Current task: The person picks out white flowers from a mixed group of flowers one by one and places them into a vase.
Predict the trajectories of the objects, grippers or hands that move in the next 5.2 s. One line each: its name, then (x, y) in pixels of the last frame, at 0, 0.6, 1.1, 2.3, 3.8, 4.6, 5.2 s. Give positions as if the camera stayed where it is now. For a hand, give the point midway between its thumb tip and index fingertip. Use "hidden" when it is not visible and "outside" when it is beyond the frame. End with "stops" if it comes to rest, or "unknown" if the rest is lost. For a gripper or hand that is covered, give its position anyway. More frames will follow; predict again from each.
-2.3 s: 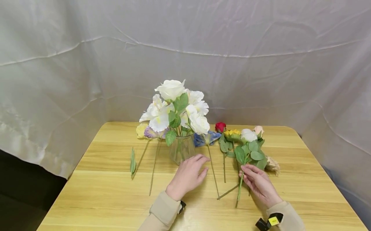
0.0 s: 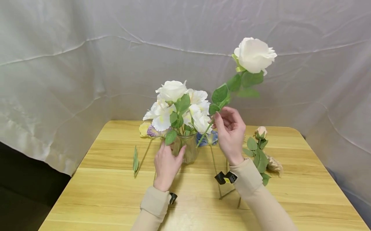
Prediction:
white rose with leafy stem: (235, 83) (238, 83) (221, 88) (201, 96) (202, 114) (196, 116) (195, 118)
right hand: (218, 113) (211, 106) (203, 112) (194, 118) (195, 123) (192, 127) (193, 134)

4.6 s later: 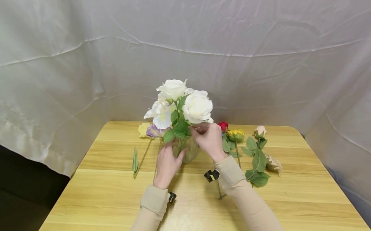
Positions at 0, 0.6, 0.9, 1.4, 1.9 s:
white rose with leafy stem: (195, 116) (194, 119) (194, 118) (199, 118) (208, 119)
clear glass vase with white flowers: (185, 146) (185, 146) (185, 146) (190, 147) (198, 148)
left hand: (182, 143) (182, 143) (182, 144) (185, 145) (192, 146)
right hand: (191, 128) (192, 135) (197, 136) (206, 143) (215, 147)

